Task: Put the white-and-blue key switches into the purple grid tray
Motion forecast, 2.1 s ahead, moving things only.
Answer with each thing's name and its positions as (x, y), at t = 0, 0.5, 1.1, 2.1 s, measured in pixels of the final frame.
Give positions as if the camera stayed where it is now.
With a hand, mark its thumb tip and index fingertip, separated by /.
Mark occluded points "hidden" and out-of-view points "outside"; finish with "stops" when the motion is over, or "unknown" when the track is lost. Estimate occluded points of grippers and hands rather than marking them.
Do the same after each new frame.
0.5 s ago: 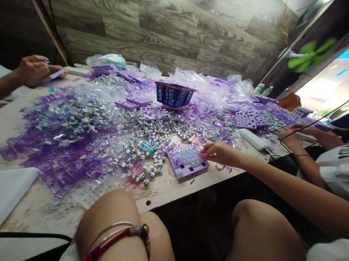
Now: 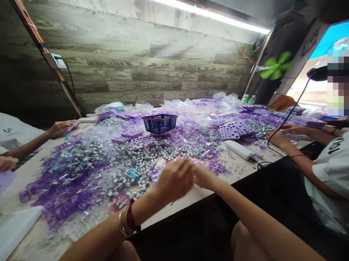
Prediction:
purple grid tray with key switches: (164, 176) (177, 182) (175, 195) (177, 191)
left hand: (187, 174)/(188, 169) (182, 174)/(182, 171) (181, 179)/(178, 166) (181, 173)/(180, 165)

